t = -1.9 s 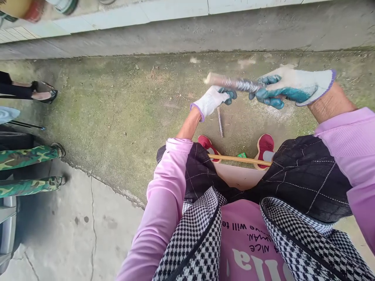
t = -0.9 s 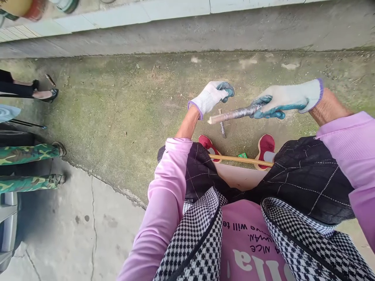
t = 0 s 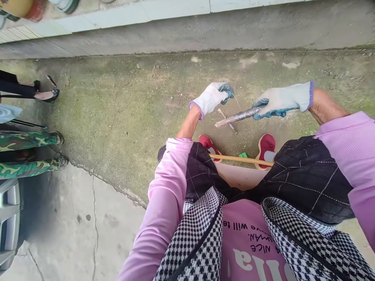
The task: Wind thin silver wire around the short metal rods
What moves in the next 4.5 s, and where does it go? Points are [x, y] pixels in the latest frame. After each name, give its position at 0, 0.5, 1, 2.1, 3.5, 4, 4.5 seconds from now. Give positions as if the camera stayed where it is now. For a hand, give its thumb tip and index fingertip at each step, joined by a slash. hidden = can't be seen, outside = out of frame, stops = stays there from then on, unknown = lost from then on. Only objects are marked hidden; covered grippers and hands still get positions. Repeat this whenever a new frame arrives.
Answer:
thick rod wound with silver wire: [245, 115] [252, 59] [252, 99] [255, 59] [279, 38] [256, 104] [246, 105]
thin short rod with silver wire: [227, 120] [227, 122] [228, 122] [227, 115] [232, 115] [220, 116] [220, 118]
left hand: [229, 98]/[232, 98] [236, 96]/[237, 95] [232, 100]/[234, 98] [235, 98]/[238, 95] [241, 93]/[237, 99] [236, 95]/[232, 99] [234, 99]/[233, 102]
right hand: [250, 120]/[261, 115] [250, 82]/[260, 80] [260, 104]/[267, 102] [253, 78]/[265, 76] [267, 61]/[272, 62] [261, 108]/[268, 106] [250, 113]/[256, 110]

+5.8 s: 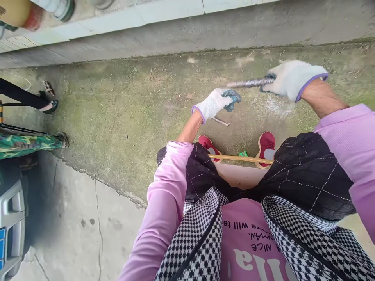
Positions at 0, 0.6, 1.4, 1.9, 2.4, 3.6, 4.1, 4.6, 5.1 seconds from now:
thick rod wound with silver wire: [255, 83] [247, 115] [258, 110] [274, 48] [257, 98] [265, 56] [262, 91] [282, 47] [263, 94]
thin short rod with silver wire: [219, 121] [217, 127] [227, 133] [223, 131] [223, 125] [237, 134] [239, 132] [242, 125] [243, 121]
left hand: [242, 100]/[240, 101] [231, 103]/[233, 104] [237, 98]/[240, 99] [243, 93]/[249, 92] [236, 98]/[240, 97] [245, 94]/[246, 93] [243, 100]/[243, 99] [242, 94]/[243, 93] [239, 93]/[238, 94]
right hand: [260, 92]/[266, 91] [253, 117]/[262, 115] [262, 117]/[270, 114] [273, 71]/[281, 69] [265, 102]/[271, 102] [264, 78]/[272, 73] [269, 97]/[277, 96] [270, 77]/[277, 77] [269, 98]/[277, 98]

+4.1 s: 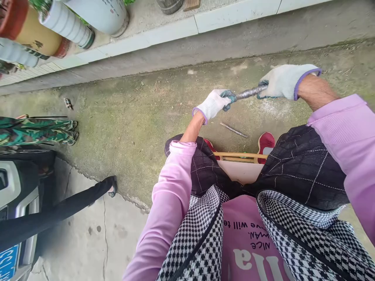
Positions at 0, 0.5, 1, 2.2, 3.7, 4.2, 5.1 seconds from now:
thick rod wound with silver wire: [252, 92] [257, 53] [254, 95] [251, 55] [243, 94] [249, 86] [250, 88]
thin short rod with silver wire: [234, 130] [236, 124] [237, 120] [233, 117] [226, 121] [221, 125] [230, 126]
right hand: [258, 97]/[265, 95] [251, 78]/[259, 78] [259, 98]/[266, 97] [249, 76]/[258, 73] [248, 105]/[254, 99] [254, 94]/[260, 93] [254, 95]/[263, 92]

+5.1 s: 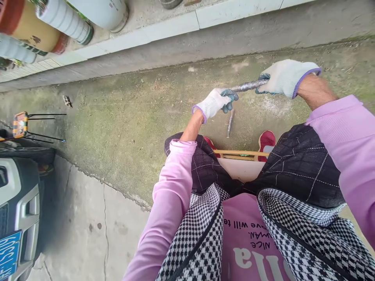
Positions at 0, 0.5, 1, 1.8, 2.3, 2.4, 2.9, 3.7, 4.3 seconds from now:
thick rod wound with silver wire: [251, 85] [243, 81] [249, 87] [234, 77] [233, 83] [234, 81] [239, 83] [241, 106] [250, 60]
thin short rod with silver wire: [230, 123] [228, 125] [226, 126] [221, 126] [225, 127] [226, 126] [223, 127] [222, 128] [219, 127]
left hand: [235, 102]/[239, 100] [231, 94]/[234, 94] [233, 98]/[233, 98] [230, 88]/[234, 84] [232, 86]/[235, 79] [232, 85]/[235, 80] [233, 95]/[234, 94] [232, 101]/[232, 102] [238, 96]/[238, 96]
right hand: [255, 92]/[265, 90] [247, 95]/[252, 92] [254, 94]/[262, 93] [235, 89]/[244, 88] [229, 98]/[238, 93] [231, 96]/[239, 90] [238, 96]/[245, 104] [243, 114]/[251, 113] [247, 73]/[253, 76]

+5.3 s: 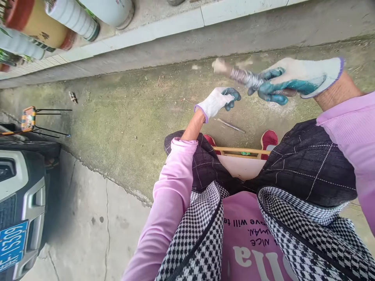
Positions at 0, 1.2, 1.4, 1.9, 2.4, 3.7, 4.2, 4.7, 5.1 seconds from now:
thick rod wound with silver wire: [251, 80] [253, 91] [247, 65] [250, 115] [251, 74] [251, 94] [244, 110] [246, 78] [244, 112]
thin short rod with silver wire: [231, 126] [232, 120] [231, 118] [227, 117] [225, 118] [224, 121] [219, 127] [220, 125] [223, 128]
left hand: [237, 98]/[237, 100] [238, 102]/[237, 102] [243, 97]/[241, 96] [230, 102]/[232, 102] [236, 102]/[237, 102] [236, 107]/[236, 107] [231, 102]/[232, 103] [237, 103]/[238, 102] [233, 105]/[234, 106]
right hand: [250, 95]/[254, 96] [258, 98]/[264, 96] [251, 81]/[254, 79] [258, 117]/[265, 116] [247, 91]/[252, 91] [254, 101]/[262, 100] [247, 118]/[254, 115] [246, 90]/[254, 88] [250, 119]/[256, 116]

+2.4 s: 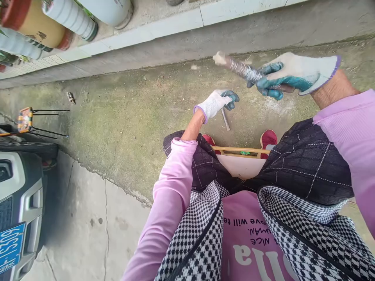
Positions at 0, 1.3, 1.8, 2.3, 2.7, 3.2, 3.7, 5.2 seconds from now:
thick rod wound with silver wire: [250, 73] [250, 94] [243, 109] [246, 77] [243, 112] [249, 79] [245, 117] [247, 94]
thin short rod with silver wire: [224, 117] [223, 121] [219, 126] [220, 125] [222, 128] [223, 129] [226, 132] [234, 122]
right hand: [247, 90]/[252, 90] [253, 100]/[262, 99] [247, 117]/[254, 114] [246, 90]/[254, 87] [249, 118]/[255, 116] [252, 91]/[256, 90] [251, 121]/[258, 119] [244, 108]/[251, 104]

